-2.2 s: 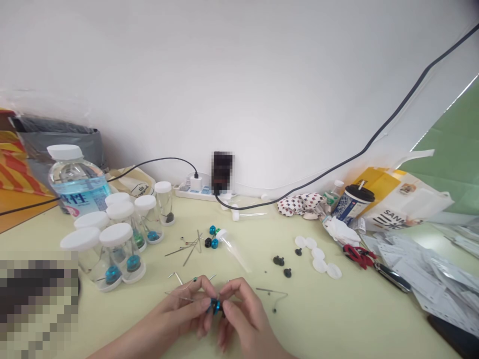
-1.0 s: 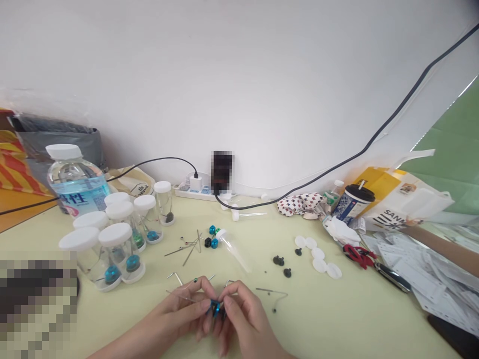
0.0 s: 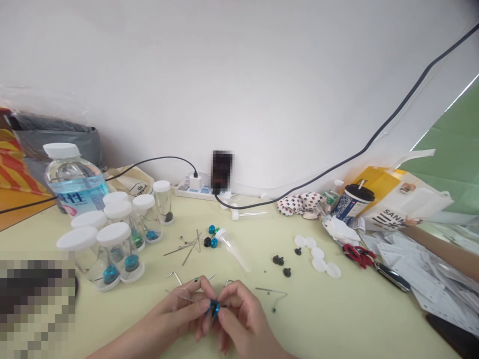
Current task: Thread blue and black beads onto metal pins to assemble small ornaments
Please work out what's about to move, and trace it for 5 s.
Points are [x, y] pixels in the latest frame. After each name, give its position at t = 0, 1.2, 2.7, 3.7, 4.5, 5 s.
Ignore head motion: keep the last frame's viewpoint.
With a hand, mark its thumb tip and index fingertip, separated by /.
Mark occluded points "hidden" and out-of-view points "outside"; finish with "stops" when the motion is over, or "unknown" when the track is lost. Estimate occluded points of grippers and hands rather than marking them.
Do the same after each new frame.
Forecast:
right hand: [220, 305]/[220, 307] [223, 302]/[221, 307] [222, 312]/[219, 301] [222, 312]/[222, 298] stops

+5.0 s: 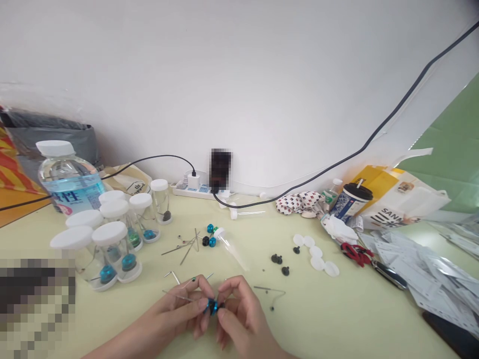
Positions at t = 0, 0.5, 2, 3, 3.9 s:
right hand: [221, 307]/[220, 296] [223, 301]/[220, 298] stops

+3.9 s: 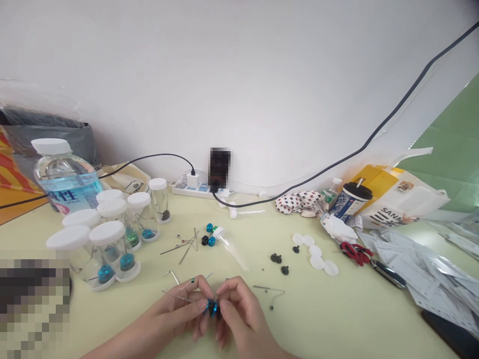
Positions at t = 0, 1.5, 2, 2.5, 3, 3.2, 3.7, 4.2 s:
metal pin with blue and black beads: [213, 308] [214, 303] [211, 308] [215, 305] [204, 295] [206, 292] [199, 303] [198, 299]
left hand: [210, 299]/[211, 307] [208, 292]/[211, 292] [210, 296]/[212, 300] [213, 301]/[213, 306] [209, 277]/[208, 297] [208, 274]/[210, 288] [204, 275]/[212, 284] [206, 271]/[211, 290]
right hand: [224, 298]/[218, 300] [213, 311]/[217, 299] [218, 302]/[214, 305] [223, 278]/[222, 292] [214, 275]/[210, 292] [213, 283]/[209, 296] [201, 302]/[202, 302] [203, 297]/[200, 299]

